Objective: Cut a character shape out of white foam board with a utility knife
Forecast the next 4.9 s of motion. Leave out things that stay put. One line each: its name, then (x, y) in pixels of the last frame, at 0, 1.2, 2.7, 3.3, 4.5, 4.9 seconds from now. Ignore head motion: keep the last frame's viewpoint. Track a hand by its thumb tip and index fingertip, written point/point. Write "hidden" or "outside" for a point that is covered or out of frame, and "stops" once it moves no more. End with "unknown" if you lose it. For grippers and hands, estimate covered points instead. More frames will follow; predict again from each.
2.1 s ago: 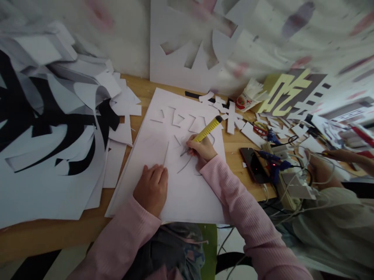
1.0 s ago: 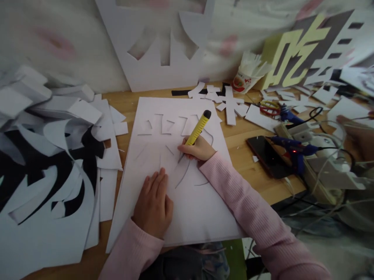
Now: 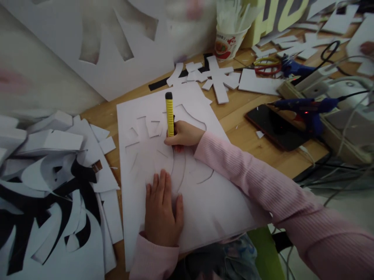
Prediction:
yellow utility knife: (170, 121) (165, 110) (190, 96) stops
left hand: (177, 195)/(170, 173) (177, 196)/(172, 174) (177, 196)/(172, 174) (161, 189)/(160, 163) (158, 190)/(161, 165) (161, 189)/(161, 166)
right hand: (167, 143)/(173, 145) (165, 134)/(171, 134) (172, 109)/(180, 113) (172, 108)/(179, 111) (170, 109)/(176, 112) (169, 108)/(175, 112)

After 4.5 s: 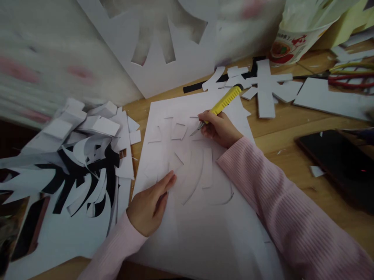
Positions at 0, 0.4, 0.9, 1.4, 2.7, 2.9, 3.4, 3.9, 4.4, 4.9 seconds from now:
yellow utility knife: (220, 107) (221, 105) (222, 104) (219, 106) (194, 118) (196, 118) (199, 118) (199, 116) (197, 115) (201, 113)
left hand: (165, 195)/(174, 171) (169, 195)/(174, 172) (170, 195)/(175, 173) (172, 185)/(183, 173) (180, 178)/(188, 168) (182, 177)/(189, 169) (183, 180)/(191, 172) (184, 180)/(191, 172) (184, 181)/(191, 172) (186, 178)/(188, 162)
right hand: (198, 116)/(203, 119) (197, 114)/(202, 119) (197, 114)/(200, 120) (197, 117)/(203, 121) (179, 133)/(187, 139) (181, 135)/(187, 140) (185, 135)/(189, 139) (185, 132)/(189, 136) (186, 129)/(187, 134) (184, 128)/(191, 134)

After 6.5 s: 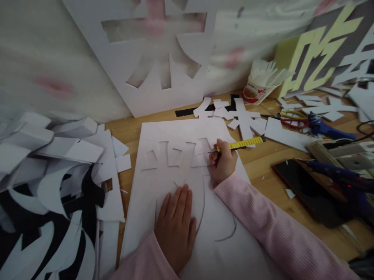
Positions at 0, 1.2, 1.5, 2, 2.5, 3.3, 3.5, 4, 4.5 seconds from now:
yellow utility knife: hidden (239, 145) (265, 206) (278, 214) (282, 209) (287, 202) (289, 203) (292, 206) (288, 203)
left hand: (190, 217)/(192, 193) (167, 210)/(184, 186) (164, 212)/(185, 187) (167, 212)/(185, 192) (175, 209)/(187, 189) (174, 217)/(191, 191) (190, 234)/(197, 209) outside/(178, 252) (169, 156)/(179, 146)

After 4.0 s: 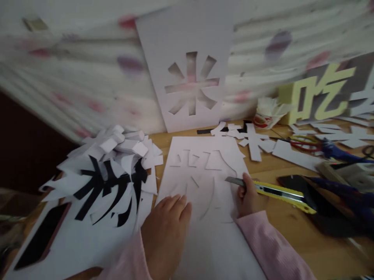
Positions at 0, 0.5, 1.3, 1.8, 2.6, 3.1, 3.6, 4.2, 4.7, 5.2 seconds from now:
yellow utility knife: (273, 192) (268, 188) (236, 155) (223, 146) (215, 148) (218, 152) (217, 155) (216, 159) (216, 166) (214, 174)
left hand: (182, 215)/(192, 204) (190, 157)/(197, 152) (195, 160)/(202, 154) stops
right hand: (243, 172)/(249, 185) (239, 171)/(244, 182) (209, 148)/(216, 148) (208, 150)/(210, 149) (208, 151)/(208, 150) (208, 153)/(209, 153) unknown

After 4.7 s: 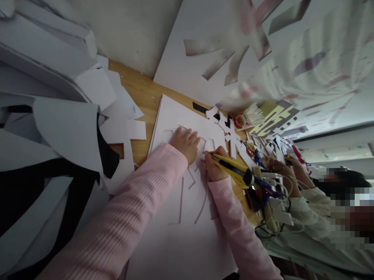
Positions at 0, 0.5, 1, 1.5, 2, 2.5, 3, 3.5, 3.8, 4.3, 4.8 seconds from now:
yellow utility knife: (230, 168) (230, 179) (225, 183) (223, 187) (274, 168) (236, 141) (231, 142) stops
right hand: (208, 155)/(212, 158) (208, 159)/(212, 164) (207, 162)/(210, 168) (206, 165)/(209, 170) (235, 149)/(236, 147) (215, 133)/(212, 137) (213, 133)/(211, 138) (212, 133)/(210, 137) (213, 133)/(211, 137) (212, 134)/(211, 138) (212, 135)/(213, 140)

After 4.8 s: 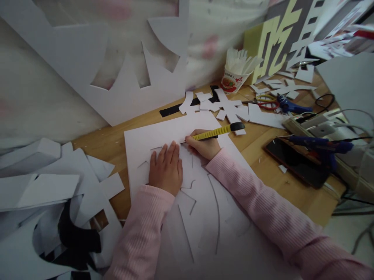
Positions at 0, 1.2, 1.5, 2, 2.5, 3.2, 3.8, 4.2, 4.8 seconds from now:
yellow utility knife: (214, 133) (222, 131) (226, 131) (220, 146) (204, 163) (214, 152) (224, 141) (212, 149) (207, 151)
right hand: (185, 139)/(190, 143) (194, 136)/(197, 142) (195, 131)/(199, 140) (195, 131)/(196, 131) (184, 144)/(181, 139) unknown

